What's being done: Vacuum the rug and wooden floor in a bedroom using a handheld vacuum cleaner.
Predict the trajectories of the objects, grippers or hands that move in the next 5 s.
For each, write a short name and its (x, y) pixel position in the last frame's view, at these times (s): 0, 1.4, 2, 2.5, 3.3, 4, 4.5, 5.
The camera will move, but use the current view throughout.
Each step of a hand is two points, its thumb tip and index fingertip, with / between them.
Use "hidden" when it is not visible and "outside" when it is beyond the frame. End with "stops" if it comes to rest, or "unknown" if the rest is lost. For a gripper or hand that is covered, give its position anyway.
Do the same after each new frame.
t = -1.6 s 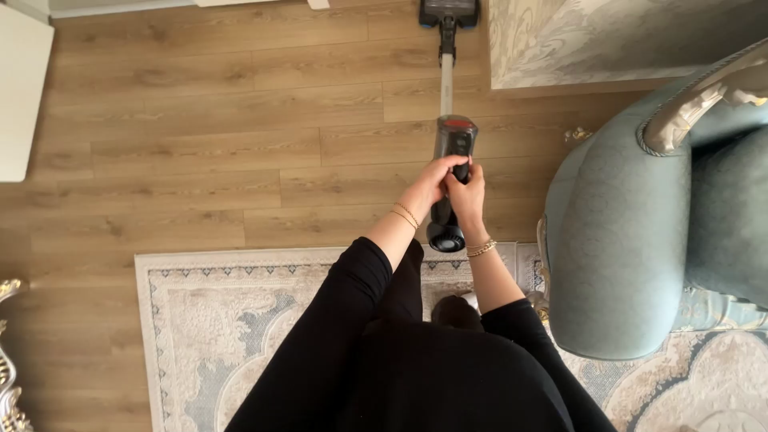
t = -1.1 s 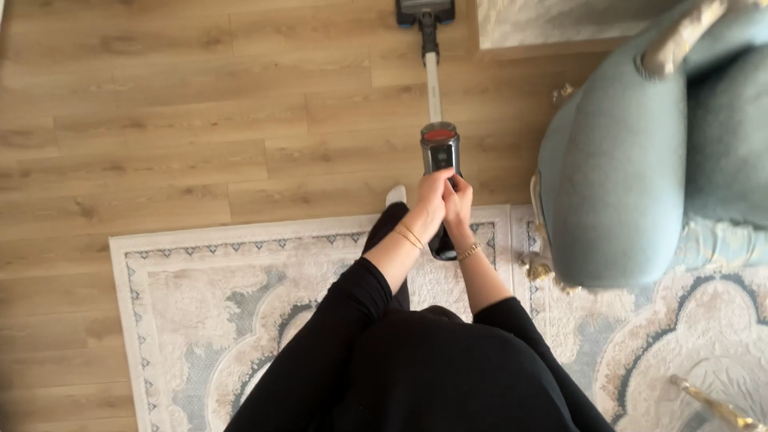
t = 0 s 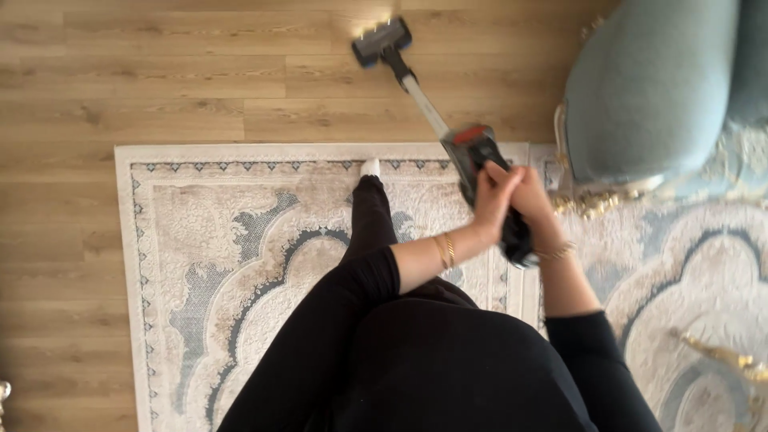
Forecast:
cordless stick vacuum cleaner: (469, 140) (366, 137) (471, 259) (384, 150) outside (389, 103) (500, 88) outside
left hand: (516, 170)/(507, 168) (380, 172)/(384, 172) (524, 297)/(516, 305) (422, 173)/(427, 177) outside (412, 129)/(420, 131) (561, 92)/(553, 101) outside
right hand: (493, 166)/(494, 184) (371, 168)/(370, 183) (501, 296)/(502, 306) (405, 170)/(404, 188) outside (409, 138)/(410, 147) (548, 114)/(554, 121) (401, 0)/(402, 2)

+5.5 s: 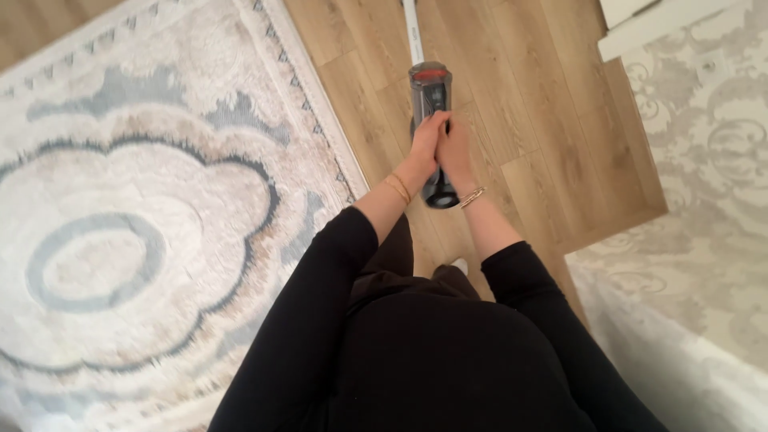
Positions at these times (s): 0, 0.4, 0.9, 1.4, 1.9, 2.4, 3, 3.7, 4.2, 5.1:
cordless stick vacuum cleaner: (430, 82) (479, 201) (546, 259) (434, 161) (322, 52) outside outside outside outside outside
left hand: (448, 111)/(447, 114) (508, 228)/(508, 227) (589, 282)/(588, 276) (474, 167)/(470, 168) (357, 64)/(361, 77) outside outside outside outside outside
right hand: (438, 118)/(436, 125) (500, 232)/(497, 235) (577, 292)/(584, 305) (460, 177)/(462, 189) (345, 66)/(347, 87) outside outside outside outside outside

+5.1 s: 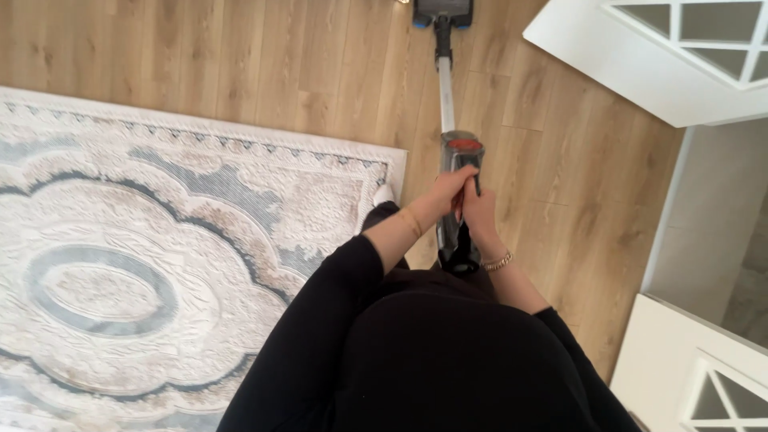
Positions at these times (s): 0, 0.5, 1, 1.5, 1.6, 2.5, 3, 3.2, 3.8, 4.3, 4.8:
cordless stick vacuum cleaner: (462, 149) (530, 254) (554, 192) (433, 65) (412, 44) (496, 42) (581, 16) (527, 23) (328, 35) (206, 27) outside
left hand: (474, 169)/(472, 184) (546, 282)/(557, 287) (589, 200)/(596, 210) (458, 75)/(461, 79) (438, 51)/(441, 54) (536, 47)/(542, 47) outside outside/(568, 4) (354, 3)/(360, 15) (218, 3)/(237, 11) outside
right hand: (469, 174)/(460, 202) (552, 296)/(551, 310) (590, 225)/(597, 232) (450, 81)/(453, 101) (431, 61)/(434, 78) (534, 57)/(537, 71) (631, 2)/(642, 14) (564, 14)/(573, 26) (349, 27)/(363, 38) (215, 21)/(238, 35) outside

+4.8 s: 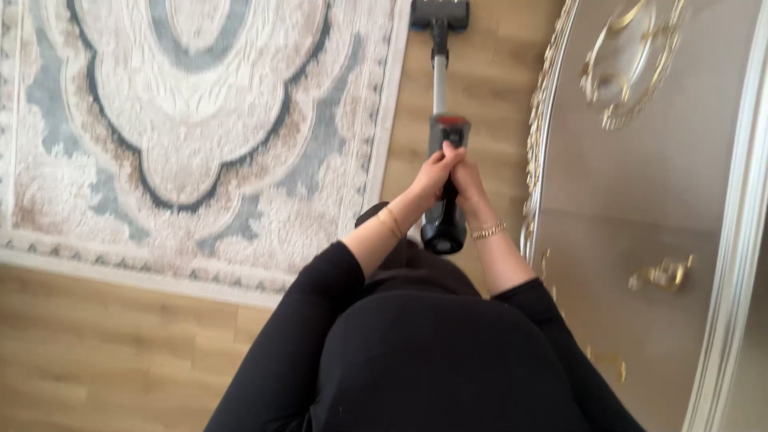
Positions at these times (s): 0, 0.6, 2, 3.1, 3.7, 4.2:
cordless stick vacuum cleaner: (450, 127) outside outside outside outside outside
left hand: (461, 153)/(461, 162) outside outside outside outside outside
right hand: (450, 145)/(442, 159) outside outside outside outside outside

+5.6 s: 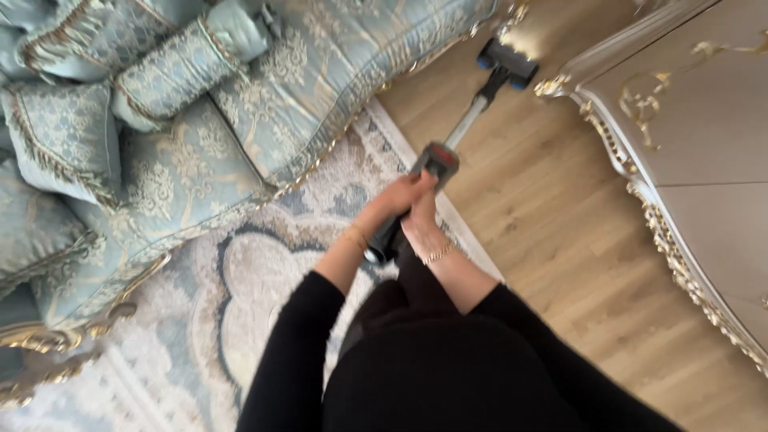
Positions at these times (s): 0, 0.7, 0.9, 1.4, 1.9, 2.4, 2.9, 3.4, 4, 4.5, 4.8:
cordless stick vacuum cleaner: (438, 161) (393, 5) (430, 29) (509, 51) (583, 1) (545, 46) (470, 86) (425, 153) (363, 266) (393, 190) (444, 146)
left hand: (433, 178)/(423, 181) (380, 4)/(357, 16) (405, 34)/(400, 47) (503, 65)/(491, 84) (576, 22)/(569, 46) (534, 70)/(527, 80) (456, 117)/(455, 126) (412, 191)/(410, 195) (356, 322)/(335, 318) (382, 245)/(366, 232) (420, 184)/(404, 177)
right hand: (429, 170)/(422, 176) (394, 23)/(386, 27) (408, 43)/(400, 44) (498, 93)/(482, 94) (579, 27)/(553, 39) (516, 65)/(511, 83) (433, 110)/(430, 123) (398, 184)/(393, 187) (348, 309)/(340, 307) (380, 225)/(372, 222) (419, 164)/(409, 162)

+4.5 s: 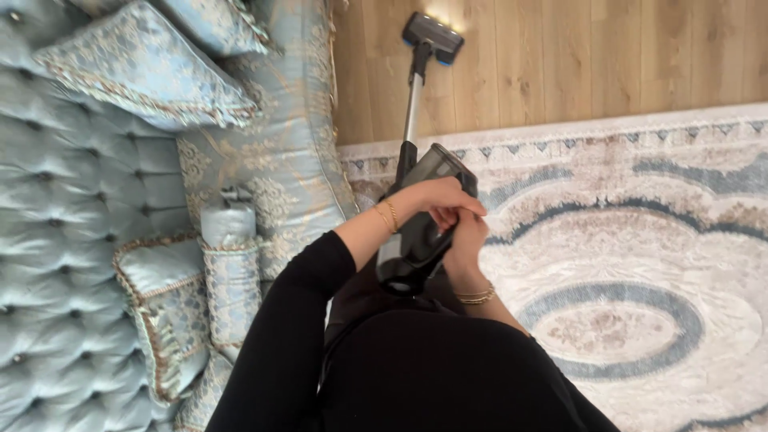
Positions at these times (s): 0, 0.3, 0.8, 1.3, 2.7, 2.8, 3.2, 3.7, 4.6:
cordless stick vacuum cleaner: (439, 172) (429, 104) (472, 84) (514, 179) (551, 59) (550, 73) (498, 183) (470, 209) outside
left hand: (484, 209)/(462, 217) (451, 144)/(434, 156) (477, 124)/(472, 126) (539, 221)/(533, 219) (563, 103)/(549, 111) (554, 125)/(545, 125) (494, 234)/(489, 244) (469, 255)/(435, 278) outside
right hand: (462, 202)/(456, 206) (430, 136)/(423, 143) (457, 115)/(467, 131) (519, 207)/(526, 226) (548, 88)/(532, 104) (543, 100)/(530, 115) (479, 218)/(474, 233) (457, 257)/(446, 257) outside

